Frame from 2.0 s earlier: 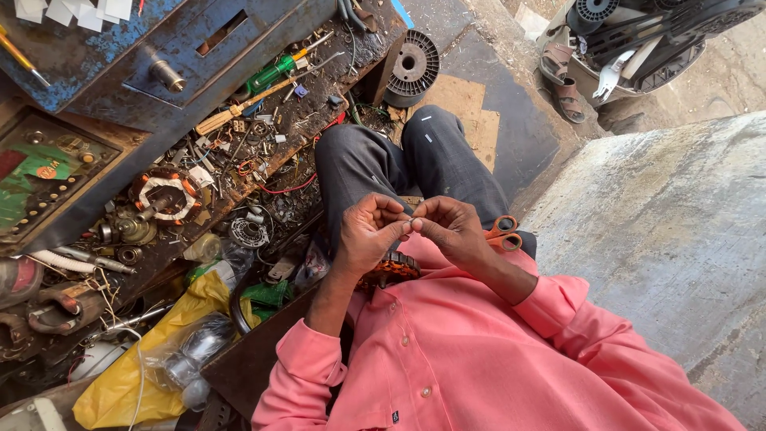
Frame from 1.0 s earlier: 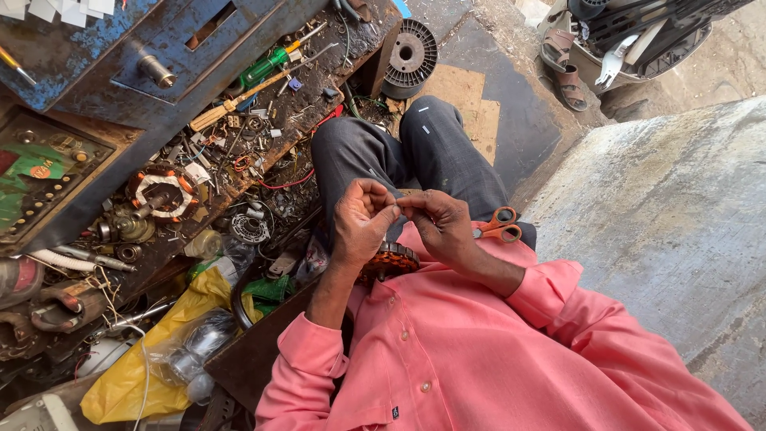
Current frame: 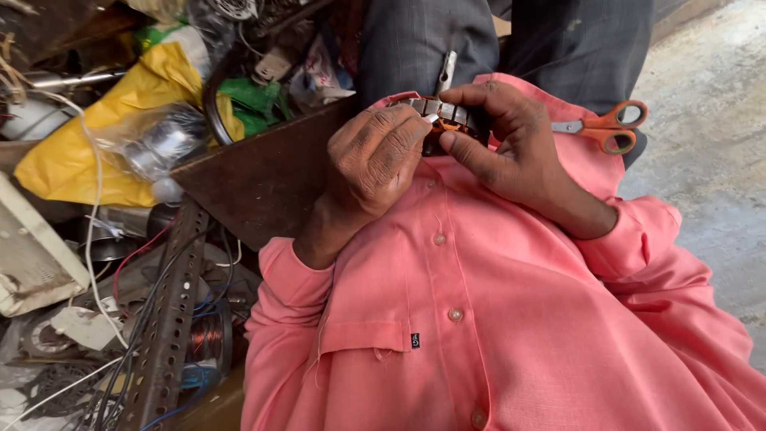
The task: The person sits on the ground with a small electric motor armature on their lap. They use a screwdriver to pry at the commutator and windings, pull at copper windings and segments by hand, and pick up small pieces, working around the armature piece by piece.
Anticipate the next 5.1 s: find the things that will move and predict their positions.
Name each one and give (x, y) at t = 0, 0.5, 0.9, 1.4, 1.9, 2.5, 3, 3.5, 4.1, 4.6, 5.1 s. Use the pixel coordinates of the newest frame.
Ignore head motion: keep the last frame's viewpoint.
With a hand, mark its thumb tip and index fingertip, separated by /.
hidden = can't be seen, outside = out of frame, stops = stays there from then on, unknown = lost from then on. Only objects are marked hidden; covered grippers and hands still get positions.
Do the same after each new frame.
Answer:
copper-wound motor armature: (433, 116) (443, 121) (439, 123) (441, 120) (436, 117) (440, 121) (442, 144) (439, 119) (442, 94) (442, 92) (434, 92)
small white insulation paper piece: (430, 119) (435, 131) (441, 129) (441, 128) (445, 125) (446, 114) (442, 140) hidden hidden hidden hidden
left hand: (420, 125)/(423, 118) (417, 143)/(429, 136) (434, 140)/(435, 129) (427, 134)/(436, 129) (446, 134)/(444, 122) (439, 124)/(438, 105) (437, 150)/(436, 138) (418, 125)/(432, 115) (425, 94)/(420, 82) (415, 112)/(425, 92) (420, 101)/(417, 75)
right hand: (445, 141)/(443, 100) (451, 140)/(446, 109) (448, 141)/(451, 116) (447, 140)/(452, 111) (447, 137)/(449, 109) (451, 127)/(454, 106) (456, 169)/(453, 131) (433, 135)/(432, 99) (429, 116)/(428, 77) (439, 111)/(441, 69) (440, 103)/(436, 79)

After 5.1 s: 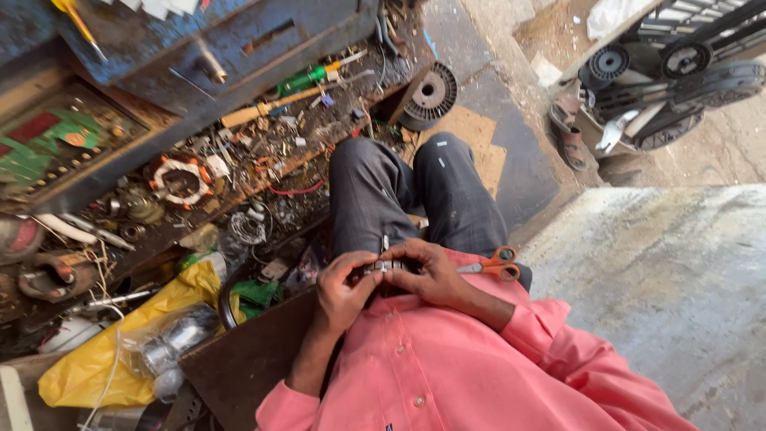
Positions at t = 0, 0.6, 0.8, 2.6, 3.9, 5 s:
yellow-handled screwdriver: (79, 24) (79, 24) (79, 24) hidden (354, 277) (254, 219)

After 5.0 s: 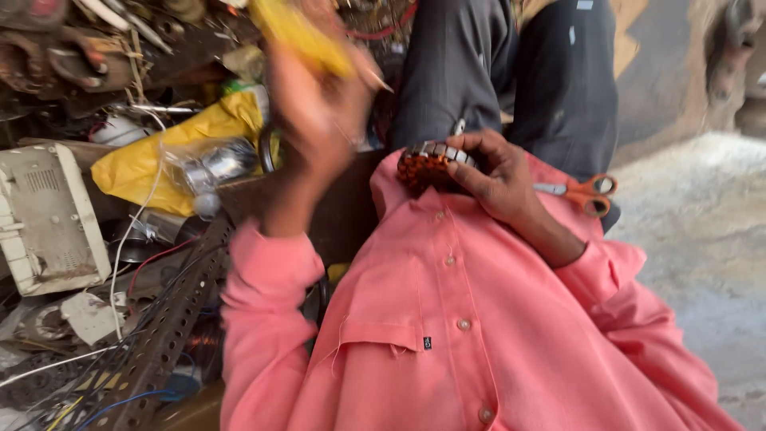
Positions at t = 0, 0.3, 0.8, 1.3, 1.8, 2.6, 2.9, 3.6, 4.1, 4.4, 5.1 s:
copper-wound motor armature: (433, 165) (435, 162) (437, 165) (461, 178) stops
orange-handled scissors: (580, 193) (580, 193) (580, 193) (559, 195) (582, 195) (511, 164) (534, 164) (528, 160) (569, 230) stops
right hand: (452, 166)/(451, 147) (456, 160)/(452, 138) (455, 164)/(451, 143) (524, 194)/(530, 174) (576, 204)/(569, 169) (495, 192)/(501, 140) (520, 193)/(524, 142) (519, 190)/(524, 141) (553, 192)/(555, 182) (519, 130)/(520, 119) (518, 133)/(518, 126)

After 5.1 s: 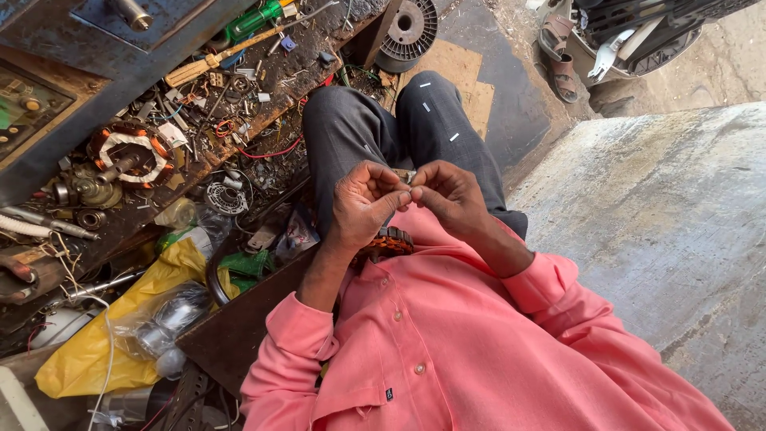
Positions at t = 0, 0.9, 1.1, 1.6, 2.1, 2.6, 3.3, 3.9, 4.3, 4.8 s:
copper-wound motor armature: (388, 242) (388, 242) (379, 232) (377, 240) (375, 241) (374, 241) (374, 245) (385, 276) (385, 272) (398, 280)
small white insulation paper piece: (409, 180) (383, 171) (376, 168) (368, 242) (376, 243) (378, 243) (380, 235) hidden hidden hidden
left hand: (405, 194)/(394, 180) (389, 169)/(386, 155) (373, 173)/(370, 163) (365, 253)/(361, 244) (368, 251)/(369, 245) (383, 256)/(379, 243) (378, 241)/(370, 231) (394, 292)/(379, 285) (390, 283)/(376, 274) (387, 284)/(383, 280)
right hand: (418, 191)/(415, 186) (405, 195)/(397, 172) (378, 245)/(369, 210) (389, 255)/(372, 225) (388, 251)/(375, 230) (384, 254)/(377, 230) (390, 241)/(385, 230) (401, 296)/(389, 265) (398, 290)/(388, 262) (408, 301)/(392, 274)

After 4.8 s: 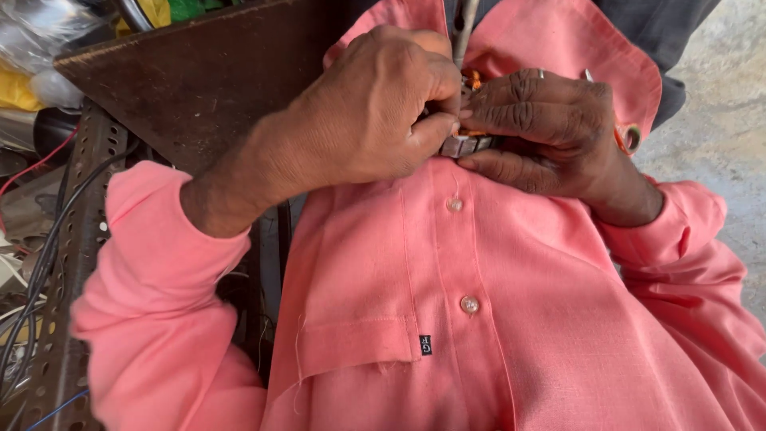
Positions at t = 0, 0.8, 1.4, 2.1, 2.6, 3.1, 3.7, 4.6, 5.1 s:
copper-wound motor armature: (462, 123) (496, 118) (482, 113) (474, 112) (479, 114) (488, 119) (479, 103) (480, 41) (478, 35)
left hand: (443, 122)/(437, 112) (494, 134)/(492, 110) (480, 164)/(498, 118) (470, 170)/(472, 117) (466, 130)/(459, 109) (466, 108)/(453, 107) (465, 68)/(451, 63) (463, 56)/(460, 32) (456, 52)/(481, 38)
right hand: (465, 165)/(465, 116) (531, 160)/(530, 124) (528, 160)/(522, 131) (507, 158)/(512, 123) (518, 160)/(520, 128) (513, 155)/(517, 126) (480, 129)/(487, 85) (477, 71)/(478, 16) (498, 80)/(515, 4)

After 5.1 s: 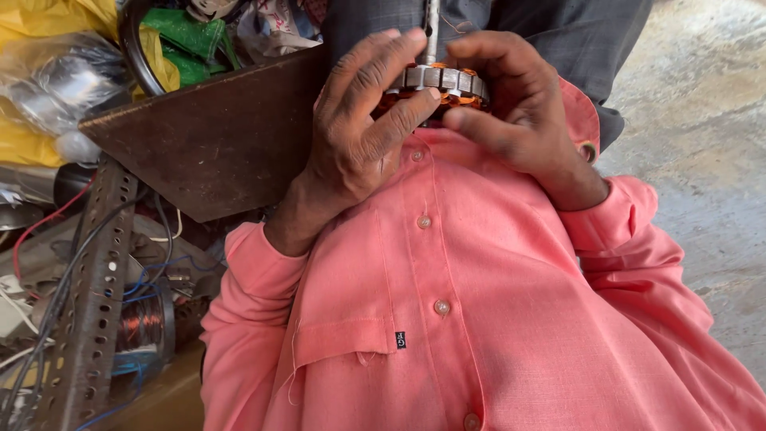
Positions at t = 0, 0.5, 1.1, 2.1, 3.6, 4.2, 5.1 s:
copper-wound motor armature: (431, 85) (434, 90) (422, 86) (441, 130) outside (426, 29) (424, 82)
left hand: (415, 99)/(430, 87) (411, 100)/(420, 96) (406, 97)/(415, 97) (433, 156)/(442, 145) (463, 15)/(468, 5) outside outside
right hand: (451, 118)/(456, 61) (442, 115)/(441, 75) (439, 96)/(440, 74) (459, 181)/(468, 157) (438, 23)/outside (462, 23)/outside (440, 97)/(445, 52)

